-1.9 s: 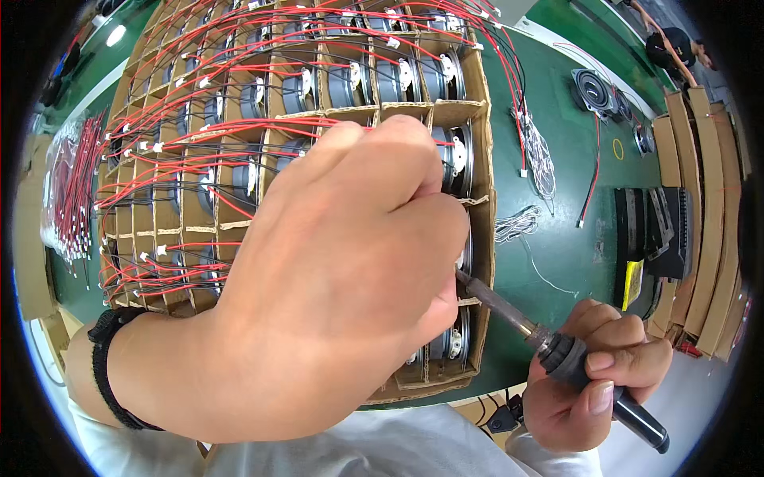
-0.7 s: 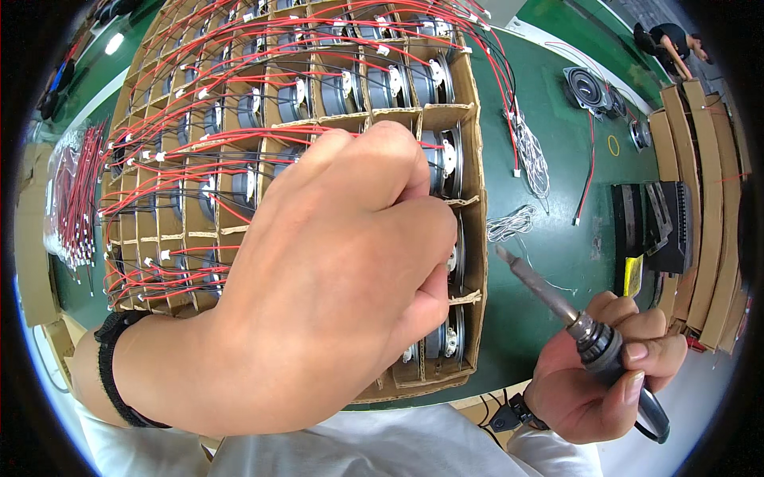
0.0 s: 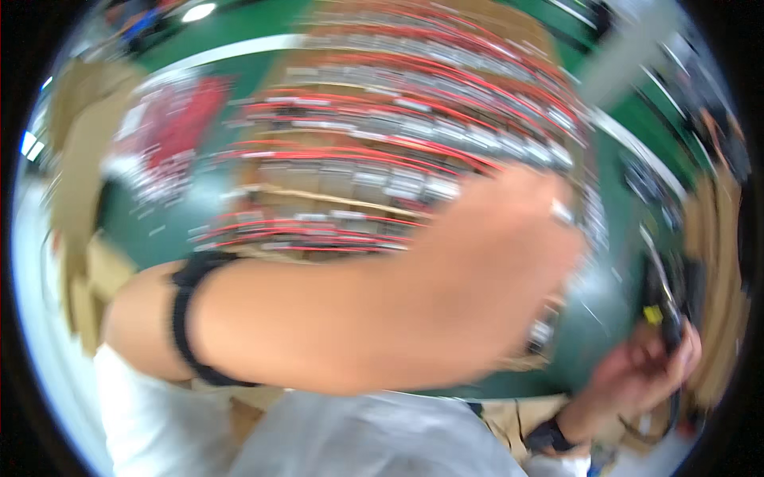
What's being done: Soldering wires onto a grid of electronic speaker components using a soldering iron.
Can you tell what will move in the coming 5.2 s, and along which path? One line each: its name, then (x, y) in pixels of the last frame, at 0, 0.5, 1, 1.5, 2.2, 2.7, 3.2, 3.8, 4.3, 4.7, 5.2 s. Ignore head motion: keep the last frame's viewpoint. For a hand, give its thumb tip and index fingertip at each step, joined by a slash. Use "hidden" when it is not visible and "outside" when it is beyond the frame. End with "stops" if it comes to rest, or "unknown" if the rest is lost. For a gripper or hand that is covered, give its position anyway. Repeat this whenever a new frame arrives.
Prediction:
soldering iron: (668, 312) (658, 287) (653, 320) (651, 318) (612, 335) (525, 330) (525, 337) (524, 325) (417, 352) (350, 366) (337, 360)
red and black wire with white plug: hidden hidden (219, 129) (228, 118) (132, 224) (238, 227) (269, 232) (192, 212) (233, 230) (245, 236) (248, 232)
left hand: (524, 291)/(531, 273) (203, 139)/(194, 145) (202, 128)/(195, 137) (220, 129)/(213, 135) (122, 190)/(130, 187) (253, 293)/(243, 264) (251, 299)/(236, 291) (218, 273)/(223, 251) (243, 300)/(241, 286) (257, 298)/(251, 288) (260, 299)/(252, 292)
right hand: (685, 349)/(685, 324) (683, 336)/(672, 330) (671, 361)/(666, 343) (667, 358)/(671, 328) (635, 377)/(629, 362) (546, 410)/(558, 361) (548, 403)/(565, 357) (549, 392)/(559, 348) (447, 410)/(454, 373) (340, 426)/(392, 405) (321, 409)/(372, 391)

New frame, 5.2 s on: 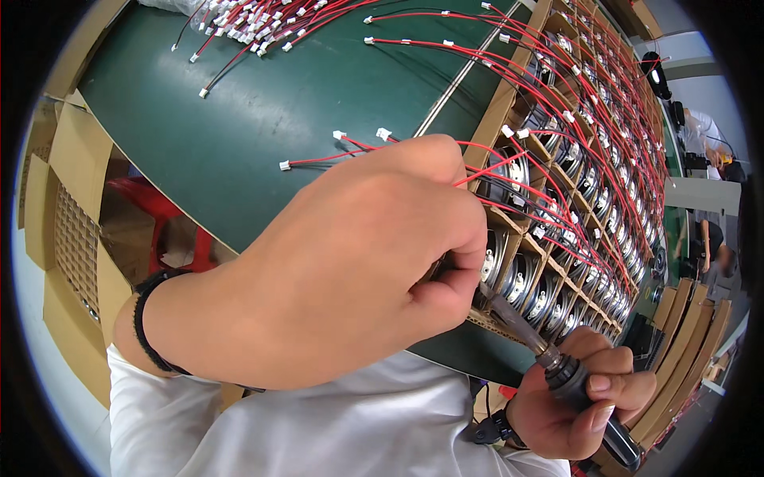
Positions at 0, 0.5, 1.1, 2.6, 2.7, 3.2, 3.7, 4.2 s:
soldering iron: (557, 367) (553, 370) (556, 365) (580, 357) (581, 357) (585, 356) (585, 352) (571, 349)
red and black wire with white plug: (468, 180) (472, 177) (472, 180) (467, 180) (467, 180) (461, 185) (461, 248) (451, 247)
left hand: (442, 279)/(455, 272) (442, 278)/(452, 273) (444, 281)/(458, 277) (438, 284)/(457, 278) (439, 286)/(458, 280) (492, 212)/(498, 181) (438, 262)/(464, 253) (437, 263)/(456, 252)
right hand: (596, 413)/(602, 390) (580, 417)/(591, 394) (592, 412)/(602, 400) (627, 395)/(619, 376) (627, 394)/(618, 377) (632, 392)/(621, 373) (632, 390)/(623, 369) (617, 389)/(613, 363)

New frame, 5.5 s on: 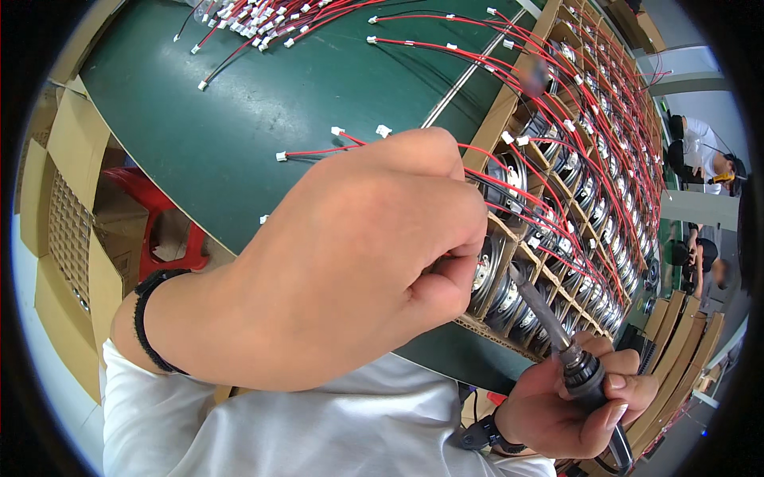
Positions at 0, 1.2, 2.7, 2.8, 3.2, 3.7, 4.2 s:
soldering iron: (577, 363) (581, 357) (547, 374) (546, 374) (552, 377) (552, 373) (584, 365)
red and black wire with white plug: (444, 258) hidden (445, 274) stops
left hand: (431, 263)/(452, 258) (436, 294)/(459, 278) (431, 282)/(447, 275) stops
right hand: (622, 406)/(612, 388) (630, 400)/(615, 379) (586, 425)/(595, 389) (578, 431)/(592, 391) (592, 422)/(598, 390) (590, 420)/(598, 396) (621, 413)/(616, 389)

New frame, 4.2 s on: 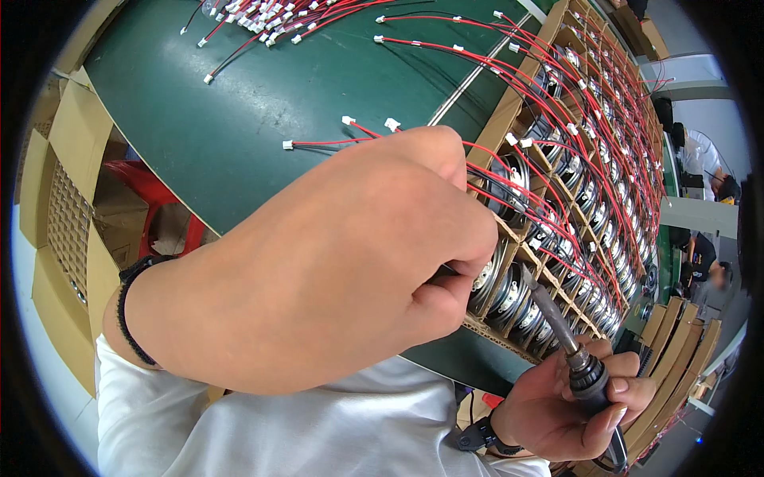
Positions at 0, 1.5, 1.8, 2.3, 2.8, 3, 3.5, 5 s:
soldering iron: (583, 367) (633, 356) (629, 354) (625, 357) (598, 370) (593, 373) (583, 378) (552, 390)
red and black wire with white plug: (446, 273) (363, 218) stops
red and black wire with white plug: hidden outside outside outside (542, 216) (507, 233) (535, 254) (529, 243)
left hand: (430, 282)/(449, 276) outside unknown
right hand: (619, 415)/(614, 391) (651, 394)/(639, 379) (647, 392)/(642, 375) (646, 395)/(642, 368) (634, 399)/(626, 381) (630, 402)/(621, 384) (623, 404)/(613, 390) (583, 447)/(586, 408)

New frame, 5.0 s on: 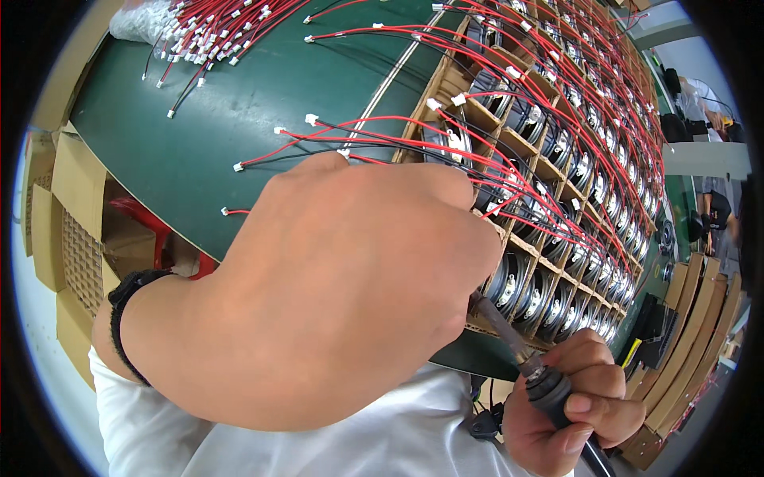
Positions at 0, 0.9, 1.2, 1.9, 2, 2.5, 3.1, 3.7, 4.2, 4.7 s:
soldering iron: (540, 378) (561, 382) (573, 373) (589, 360) (591, 360) (578, 359) (560, 355) (558, 352) stops
red and black wire with white plug: (492, 211) (489, 207) (489, 210) (490, 224) (240, 166) (251, 175) (246, 179) (248, 170) (251, 176) (253, 176)
left hand: (416, 279)/(436, 280) (419, 279)/(441, 276) (416, 279)/(437, 277) (467, 251)/(484, 236) (446, 246)/(467, 239) (419, 251)/(450, 244) (423, 256)/(453, 256) (444, 259)/(471, 256) (419, 259)/(443, 258) (417, 256)/(444, 255)
right hand: (576, 449)/(584, 398) (592, 456)/(597, 412) (606, 437)/(608, 401) (630, 408)/(623, 389) (632, 407)/(624, 388) (623, 404)/(618, 389) (600, 403)/(606, 386) (603, 397)/(604, 370) (609, 394)/(607, 371) (610, 390)/(610, 369)

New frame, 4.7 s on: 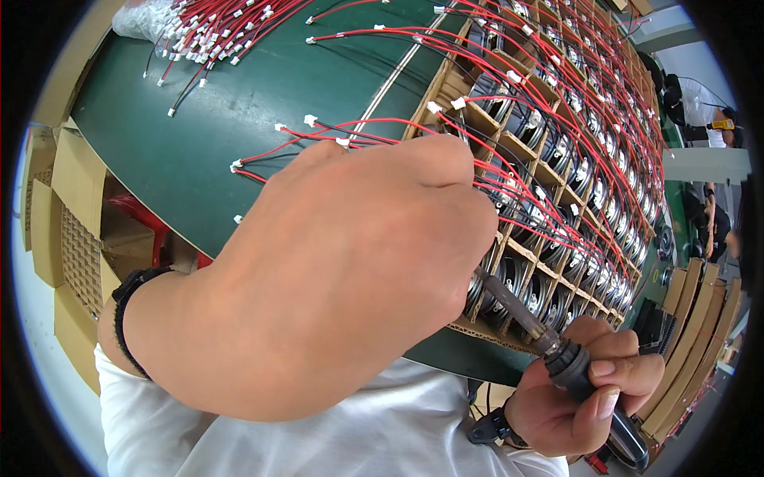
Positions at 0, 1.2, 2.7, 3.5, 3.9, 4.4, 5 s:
soldering iron: (559, 353) (675, 305) (651, 319) (673, 307) (667, 299) (638, 366) (569, 378)
red and black wire with white plug: (253, 176) (255, 182) (348, 204) stops
red and black wire with white plug: hidden hidden (167, 102) (501, 255) (567, 307) (501, 260) (507, 250)
left hand: (415, 260)/(443, 259) (413, 267)/(440, 267) (206, 18)/(227, 32) (419, 324)/(459, 327) (486, 361)/(530, 343) (443, 311)/(467, 309) (432, 303)/(458, 302)
right hand: (607, 395)/(607, 374) (679, 369)/(688, 311) (664, 374)/(673, 332) (635, 407)/(669, 362) (545, 371)/(644, 351) (657, 417)/(654, 373) (616, 406)/(608, 395)

